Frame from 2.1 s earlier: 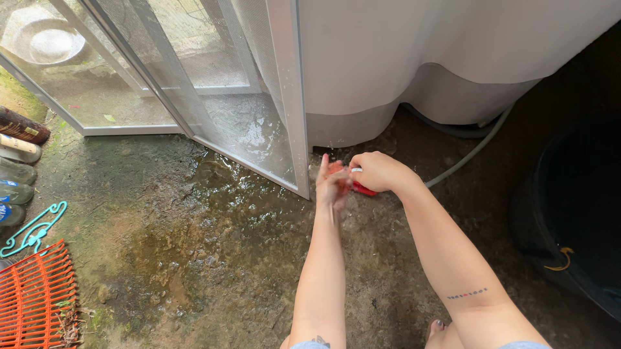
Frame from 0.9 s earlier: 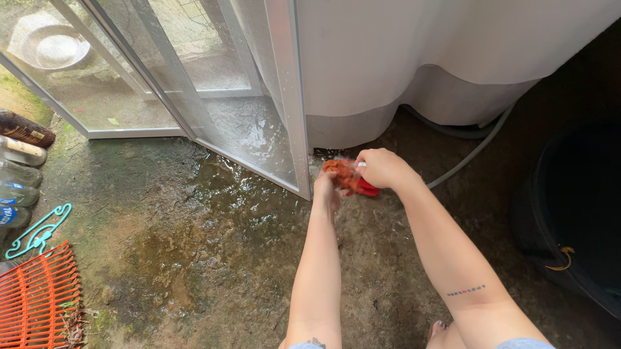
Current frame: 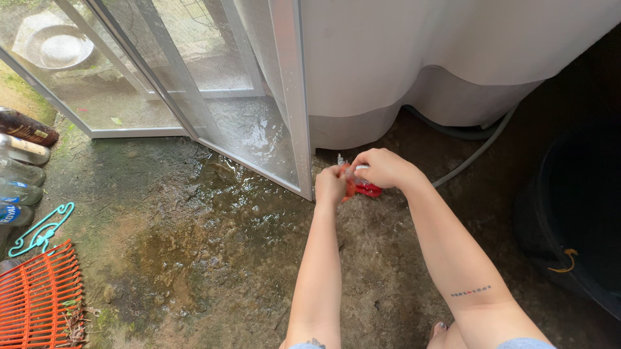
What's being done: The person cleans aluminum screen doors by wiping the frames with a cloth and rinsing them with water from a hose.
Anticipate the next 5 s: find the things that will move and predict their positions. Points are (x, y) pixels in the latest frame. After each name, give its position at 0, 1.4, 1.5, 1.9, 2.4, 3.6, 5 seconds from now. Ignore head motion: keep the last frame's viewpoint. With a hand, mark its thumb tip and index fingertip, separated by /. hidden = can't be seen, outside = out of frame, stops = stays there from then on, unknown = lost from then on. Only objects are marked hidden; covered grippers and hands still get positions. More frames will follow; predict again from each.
orange cloth: (347, 182) (357, 181) (355, 179) (352, 183) (361, 186) (348, 168) (351, 183)
gray corrugated hose: (461, 167) (466, 166) (466, 165) (467, 163) (466, 165) (447, 179) (461, 167)
left hand: (348, 171)/(349, 169) (352, 170)/(353, 157) (347, 164)/(352, 159) (340, 160)/(348, 164) (349, 162)/(354, 155) (353, 177)/(346, 161) (353, 169)/(345, 153)

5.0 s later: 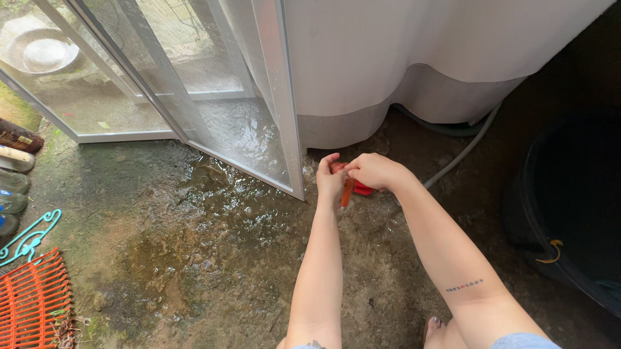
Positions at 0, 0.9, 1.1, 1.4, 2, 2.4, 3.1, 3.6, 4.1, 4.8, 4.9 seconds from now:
orange cloth: (344, 184) (336, 169) (337, 168) (334, 176) (326, 176) (328, 184) (322, 186) (316, 193) (284, 180) outside outside
gray corrugated hose: (451, 164) (446, 179) (444, 178) (445, 179) (442, 181) (443, 179) (443, 179) (440, 180) (431, 135) (427, 177) (432, 168)
left hand: (347, 170)/(338, 154) (325, 165)/(339, 160) (319, 156)/(324, 155) (331, 163)/(335, 158) (328, 166)/(319, 155) (320, 167)/(322, 171) (319, 168)/(320, 172) (298, 169)/(304, 179) (265, 158)/(273, 170) outside outside
right hand: (352, 174)/(344, 167) (342, 182)/(339, 168) (343, 187)/(346, 161) (341, 181)/(346, 168) (344, 173)/(352, 165) (346, 166)/(347, 165) (345, 165)/(346, 166) (333, 169)/(337, 168) (315, 89)/(304, 83) (379, 118)/(368, 96) (391, 107)/(383, 96)

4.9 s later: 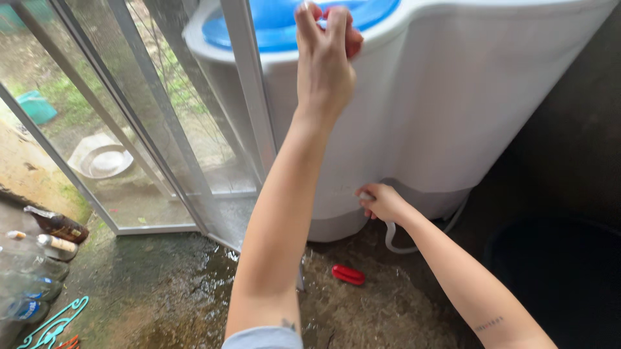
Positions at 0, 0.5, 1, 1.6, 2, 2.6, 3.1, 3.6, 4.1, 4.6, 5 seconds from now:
orange cloth: (349, 39) (312, 22) outside outside stops
gray corrugated hose: (401, 251) (408, 251) (399, 217) (381, 171) (383, 89) (304, 4) outside outside outside outside outside
aluminum screen door: (199, 116) (199, 116) (199, 116) (199, 116) (199, 116) outside outside outside hidden outside outside
left hand: (339, 52)/(348, 20) (325, 55)/(308, 27) (302, 213)/(304, 210) (304, 130)/(290, 118) (287, 43)/(280, 27) outside outside outside outside outside outside
right hand: (363, 203)/(358, 195) (349, 205)/(343, 199) (313, 216)/(312, 212) (304, 115)/(303, 114) outside/(266, 0) outside outside outside outside outside outside

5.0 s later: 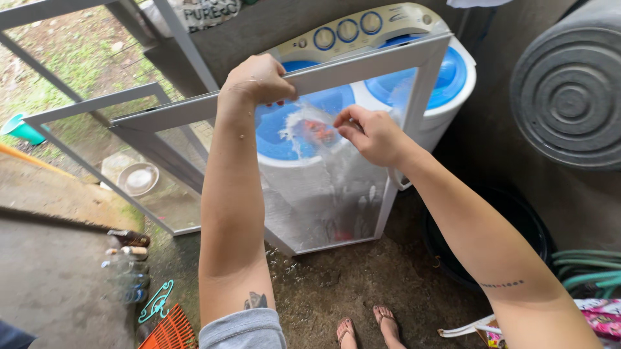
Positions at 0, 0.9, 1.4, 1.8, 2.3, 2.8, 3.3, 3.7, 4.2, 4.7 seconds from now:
gray corrugated hose: (401, 185) (387, 182) (402, 162) (398, 168) (399, 167) (391, 169) (421, 145) (394, 169) (439, 131) (446, 180)
aluminum screen door: (306, 160) (311, 165) (311, 163) (311, 166) (312, 165) (320, 163) (313, 163) (316, 156) (316, 157) (323, 148)
left hand: (291, 96)/(287, 90) (294, 120)/(303, 110) (302, 128)/(315, 117) (302, 129)/(302, 117) (300, 112)/(297, 57) (289, 105)/(283, 97) (279, 102)/(280, 98) (281, 108)/(288, 89) (273, 104)/(277, 86) (282, 101)/(283, 62)
right hand: (342, 131)/(339, 127) (331, 111)/(326, 108) (319, 92)/(329, 88) (316, 92)/(322, 92) (312, 94)/(320, 89) (294, 96)/(301, 96) (379, 71)/(386, 64) (300, 84)/(309, 81) (425, 40)/(435, 25) (421, 113)/(421, 109)

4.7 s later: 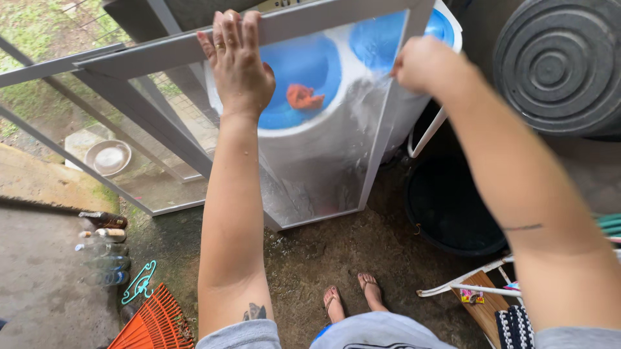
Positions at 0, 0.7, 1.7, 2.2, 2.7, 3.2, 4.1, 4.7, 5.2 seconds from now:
gray corrugated hose: (422, 142) (421, 193) (389, 229) (388, 220) (401, 197) (404, 192) (399, 191) (397, 192) (390, 213)
red scrub brush: (330, 210) (330, 210) (330, 210) (330, 210) (330, 210) (330, 210) hidden hidden (370, 161)
aluminum screen door: (296, 121) (302, 114) (315, 156) (319, 165) (308, 174) (300, 181) (299, 189) (299, 182) (295, 172)
left hand: (255, 62)/(254, 15) (325, 94)/(318, 58) (367, 237)/(362, 227) (369, 228)/(368, 217) (381, 221)/(369, 210) (386, 208)/(371, 210) (381, 207)/(366, 210) (378, 209)/(364, 211) (377, 211)/(362, 210)
right hand: (397, 74)/(397, 71) (400, 169)/(395, 163) (386, 195)/(399, 177) (384, 174)/(386, 170) (372, 184)/(375, 183) (377, 190)/(375, 188) (343, 209)/(342, 213) (347, 212)/(344, 213) (373, 174)/(368, 163)

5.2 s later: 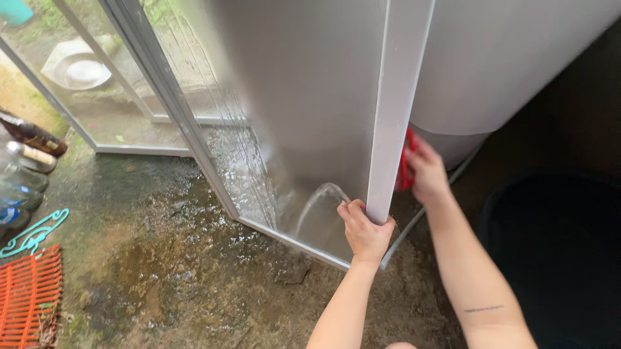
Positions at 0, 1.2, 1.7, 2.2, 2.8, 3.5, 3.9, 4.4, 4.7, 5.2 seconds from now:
gray corrugated hose: (408, 229) (504, 245) (605, 122) (335, 260) (294, 247) (293, 264) (313, 245) (369, 243) (388, 238) (424, 225)
red scrub brush: (406, 160) outside outside hidden hidden hidden hidden hidden hidden hidden
aluminum screen door: (286, 107) outside outside outside outside outside outside (170, 19) outside outside
left hand: (386, 216)/(362, 204) (433, 185)/(380, 128) (304, 166)/(211, 117) outside outside (60, 306)/(24, 337) (58, 220)/(12, 228) (161, 183)/(149, 175) (252, 203)/(239, 171) (264, 164)/(255, 149)
right hand: (406, 151)/(405, 133) outside (235, 160)/(222, 5) unknown

